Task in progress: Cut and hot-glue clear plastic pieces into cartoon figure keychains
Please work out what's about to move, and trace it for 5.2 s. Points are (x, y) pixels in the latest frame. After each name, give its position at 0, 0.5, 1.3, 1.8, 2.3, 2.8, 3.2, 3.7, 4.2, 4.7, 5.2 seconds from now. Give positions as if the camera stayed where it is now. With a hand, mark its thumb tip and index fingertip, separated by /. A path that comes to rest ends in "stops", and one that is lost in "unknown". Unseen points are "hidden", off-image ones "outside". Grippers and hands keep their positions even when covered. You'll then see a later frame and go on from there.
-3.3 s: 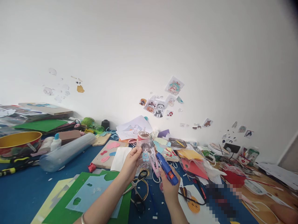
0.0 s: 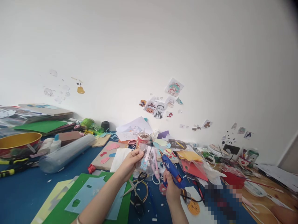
clear plastic piece with cartoon figure: (148, 159) (147, 159) (148, 160) (151, 161) (152, 163) (149, 159) (151, 163) (154, 168) (155, 168) (157, 172) (152, 163)
left hand: (144, 151)/(143, 158) (145, 152)/(145, 157) (147, 153)/(144, 159) (151, 155)/(145, 163) (151, 156)/(146, 162) (148, 153)/(145, 160) (150, 155)/(146, 162) (154, 158)/(148, 165) (155, 161)/(149, 167) (157, 163)/(150, 169) (151, 157)/(150, 162)

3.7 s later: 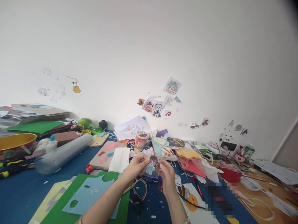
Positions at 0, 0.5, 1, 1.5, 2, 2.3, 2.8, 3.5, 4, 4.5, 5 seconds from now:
clear plastic piece with cartoon figure: (153, 166) (154, 167) (155, 170) (151, 162) (150, 169) (151, 172) (150, 172) stops
left hand: (152, 157)/(146, 164) (153, 159)/(147, 166) (155, 161)/(148, 168) (150, 156)/(149, 161) (150, 158)/(147, 160) (151, 160)/(149, 162) (142, 148)/(140, 157) (150, 164)/(151, 167) (149, 162)/(148, 168) (146, 154)/(145, 163) (149, 160)/(145, 167)
right hand: (159, 163)/(158, 164) (161, 161)/(160, 162) (163, 161)/(161, 161) (158, 162)/(157, 163) (156, 166)/(155, 167) (156, 166)/(154, 167) (157, 165)/(156, 167) (154, 167)/(152, 167) (154, 166)/(151, 168) (157, 164)/(155, 167) (151, 165)/(150, 167)

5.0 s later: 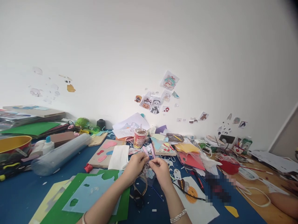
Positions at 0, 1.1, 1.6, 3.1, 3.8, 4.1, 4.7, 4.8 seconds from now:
clear plastic piece with cartoon figure: (149, 170) (147, 166) (147, 167) (147, 168) (154, 166) (154, 165) (150, 158) (149, 159)
left hand: (148, 157)/(144, 164) (138, 147)/(136, 152) (139, 147)/(138, 154) (148, 160)/(136, 164) (149, 156)/(153, 151) (152, 155)/(156, 154) (152, 156)/(154, 153) (154, 158)/(153, 154)
right hand: (150, 161)/(149, 164) (155, 160)/(155, 166) (155, 160)/(155, 166) (153, 160)/(152, 167) (163, 156)/(160, 157) (162, 156)/(161, 152) (153, 160)/(151, 155) (155, 159)/(150, 157)

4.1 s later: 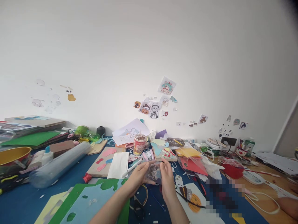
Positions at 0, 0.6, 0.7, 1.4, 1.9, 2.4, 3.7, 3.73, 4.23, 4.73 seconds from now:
clear plastic piece with cartoon figure: (154, 172) (149, 165) (148, 166) (149, 169) (148, 169) (148, 169) (149, 172) (149, 172) (144, 163) (145, 165)
left hand: (151, 162)/(156, 161) (151, 163)/(154, 160) (154, 165)/(153, 161) (149, 165)/(149, 166) (149, 164)/(149, 165) (149, 164)/(146, 167) (150, 162)/(148, 168) (150, 161)/(149, 167) (145, 155)/(145, 157) unknown
right hand: (162, 162)/(161, 158) (153, 167)/(150, 162) (155, 165)/(150, 164) (165, 160)/(157, 164) (167, 159)/(161, 164) (163, 160)/(156, 165) (155, 164)/(155, 166) (156, 164)/(155, 166) (155, 169)/(153, 167) (162, 184)/(155, 171)

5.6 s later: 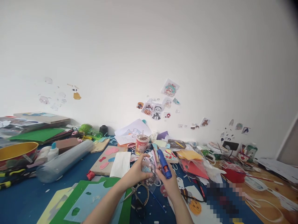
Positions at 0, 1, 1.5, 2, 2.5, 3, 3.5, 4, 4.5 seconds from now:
blue hot glue gun: (164, 165) (174, 165) (174, 165) (169, 164) (169, 165) (166, 169) stops
left hand: (154, 173)/(149, 158) (151, 164)/(151, 160) (151, 164)/(148, 159) (157, 169)/(156, 168) (155, 169)/(154, 166) (151, 170)/(153, 166) (148, 172)/(152, 168) stops
right hand: (158, 168)/(159, 166) (166, 166)/(163, 166) (170, 165)/(166, 168) (164, 167)/(161, 171) (164, 166)/(161, 171) (163, 169)/(161, 177) (165, 168)/(162, 178) stops

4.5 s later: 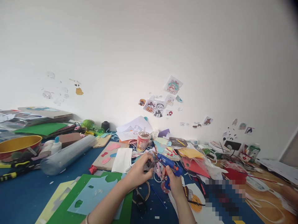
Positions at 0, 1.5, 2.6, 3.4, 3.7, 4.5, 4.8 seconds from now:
blue hot glue gun: (169, 165) (170, 164) (172, 163) (172, 163) (172, 162) (160, 180) (160, 180)
clear plastic piece with cartoon figure: (149, 163) (148, 162) (146, 161) (146, 160) (145, 160) (154, 165) (157, 166)
left hand: (150, 169)/(153, 164) (148, 167)/(151, 162) (148, 165)/(150, 160) (147, 165)/(150, 160) (147, 165)/(149, 160) (154, 163)/(151, 160) (157, 166)/(151, 164)
right hand: (166, 164)/(164, 177) (167, 163)/(166, 175) (169, 162)/(167, 175) (169, 162)/(168, 174) (168, 161)/(167, 173) (164, 160)/(160, 155) (166, 159)/(161, 158)

